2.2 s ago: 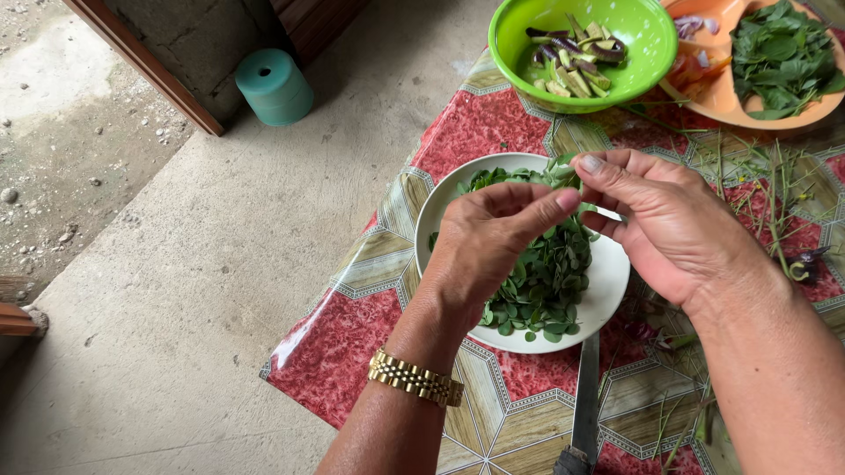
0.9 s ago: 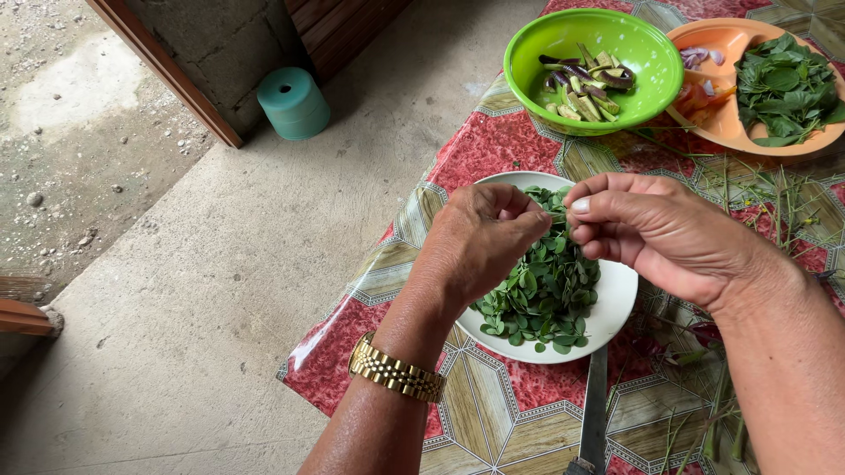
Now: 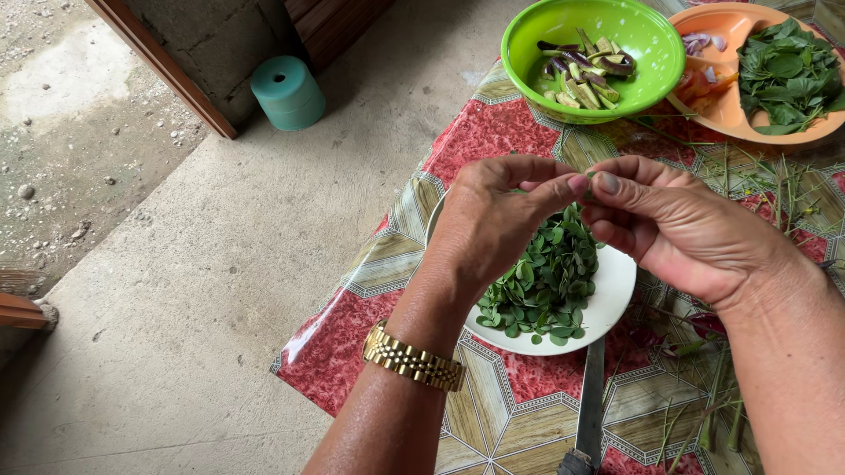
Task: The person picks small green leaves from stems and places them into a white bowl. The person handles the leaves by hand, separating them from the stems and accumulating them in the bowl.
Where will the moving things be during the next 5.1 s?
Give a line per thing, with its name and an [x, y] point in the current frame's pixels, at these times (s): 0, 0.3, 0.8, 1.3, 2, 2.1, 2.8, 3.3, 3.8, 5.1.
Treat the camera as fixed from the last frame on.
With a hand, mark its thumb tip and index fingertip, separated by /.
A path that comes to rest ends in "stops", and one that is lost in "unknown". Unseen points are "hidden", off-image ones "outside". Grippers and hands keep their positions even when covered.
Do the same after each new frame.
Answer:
small green leafy sprig: [585, 182] [576, 178] [576, 176] [571, 177] [544, 177] [552, 175] hidden hidden hidden hidden
small green leafy sprig: hidden hidden hidden hidden hidden hidden hidden [532, 194] [553, 175] [584, 208]
left hand: [580, 184]/[567, 177] [566, 176]/[558, 192] [560, 176]/[557, 185] [559, 176]/[556, 188] [537, 167]/[537, 187] [545, 166]/[544, 177] [474, 231]/[484, 199] [509, 176]/[496, 172] [542, 148]/[545, 162] [513, 158]/[509, 175]
right hand: [610, 181]/[599, 177] [601, 188]/[585, 179] [594, 183]/[580, 179] [587, 182]/[576, 181] [562, 180]/[546, 180] [573, 177]/[562, 174] [526, 214]/[524, 194] [554, 189]/[551, 180] [597, 145]/[559, 147] [579, 177]/[578, 178]

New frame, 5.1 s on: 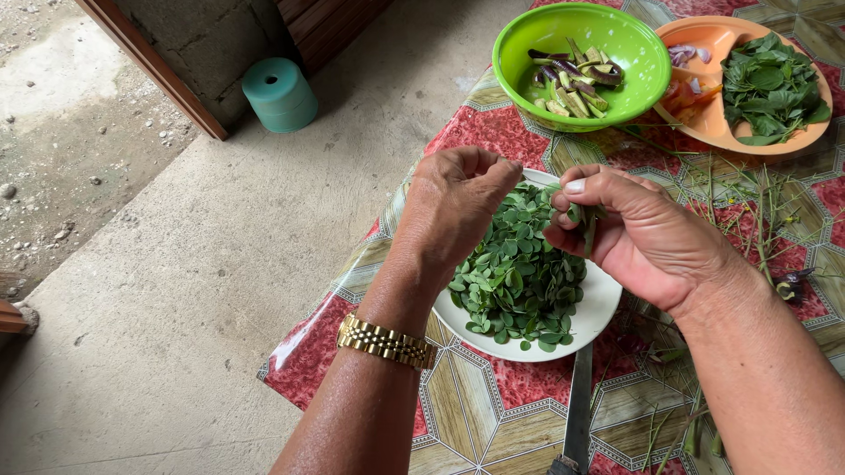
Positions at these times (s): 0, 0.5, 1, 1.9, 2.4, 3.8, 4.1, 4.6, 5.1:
small green leafy sprig: [581, 218] [577, 212] [600, 209] [538, 195] hidden hidden hidden hidden hidden
small green leafy sprig: hidden hidden hidden hidden hidden [573, 159] [565, 156] [553, 169] [518, 155]
left hand: [512, 168]/[508, 183] [554, 188]/[554, 182] [528, 173]/[523, 171] [535, 192]/[533, 201] [552, 215]/[548, 191] [570, 183]/[568, 193] [560, 184]/[539, 197] [544, 158]/[538, 171] [515, 146]/[512, 159]
right hand: [577, 187]/[576, 188] [578, 185]/[567, 180] [590, 182]/[586, 182] [566, 187]/[545, 184] [667, 197]/[667, 188] [610, 155]/[584, 158] [586, 168]/[571, 166] [574, 172]/[557, 168] [563, 190]/[548, 182]

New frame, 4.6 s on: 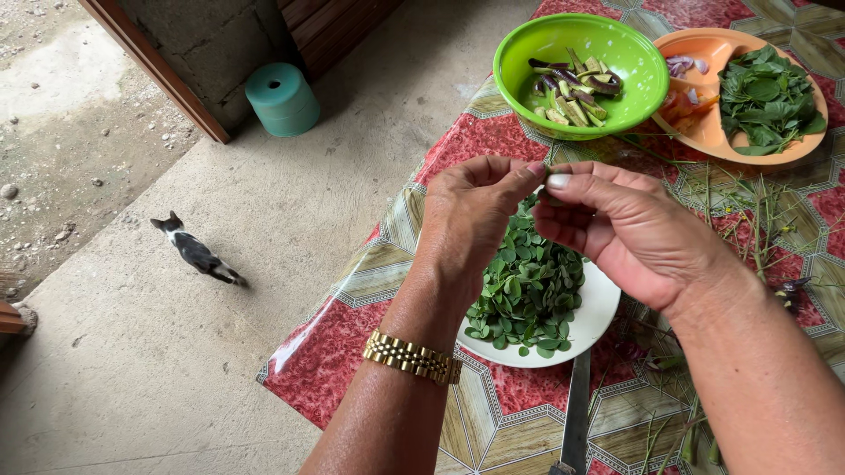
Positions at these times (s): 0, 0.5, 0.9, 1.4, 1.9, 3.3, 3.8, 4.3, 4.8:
small green leafy sprig: [549, 175] [515, 162] [536, 178] hidden hidden hidden hidden hidden hidden
green leafy sprig cluster: hidden hidden hidden hidden hidden hidden [507, 250] [517, 232] [528, 215]
left hand: [540, 165]/[534, 177] [512, 153]/[509, 165] [527, 161]/[526, 177] [525, 198]/[515, 207] [486, 213]/[504, 187] [468, 206]/[500, 204] [490, 265]/[499, 232] [504, 225]/[512, 220] [513, 204]/[513, 197]
right hand: [570, 179]/[554, 175] [559, 196]/[545, 188] [556, 185]/[543, 188] [568, 224]/[557, 232] [552, 257]/[559, 227] [523, 253]/[519, 209] [501, 277]/[514, 232] [536, 244]/[533, 234] [548, 238]/[556, 209]

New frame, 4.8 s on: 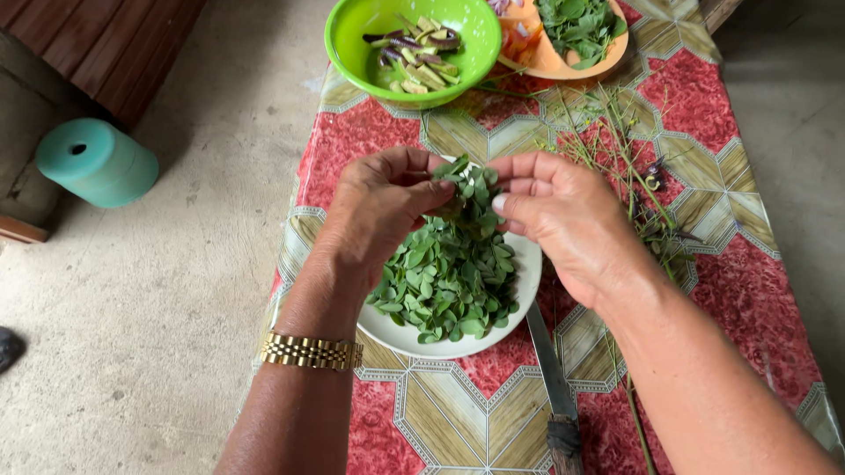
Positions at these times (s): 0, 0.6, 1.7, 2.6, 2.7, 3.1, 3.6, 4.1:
green leafy sprig cluster: [469, 189] [464, 177] [475, 195] [494, 181] [495, 184] [471, 200] [471, 202] [469, 207]
left hand: [452, 183]/[448, 177] [426, 175]/[424, 180] [470, 210]/[462, 211] [488, 208]/[482, 207] [462, 194]/[458, 184] [476, 164]/[472, 174] [462, 174]/[460, 181] [450, 173]/[449, 183]
right hand: [495, 203]/[489, 174] [513, 173]/[503, 145] [504, 187]/[491, 174] [497, 168]/[492, 172] [490, 184]/[480, 190] [467, 208]/[457, 213] [469, 204]/[460, 208] [471, 176]/[466, 169]

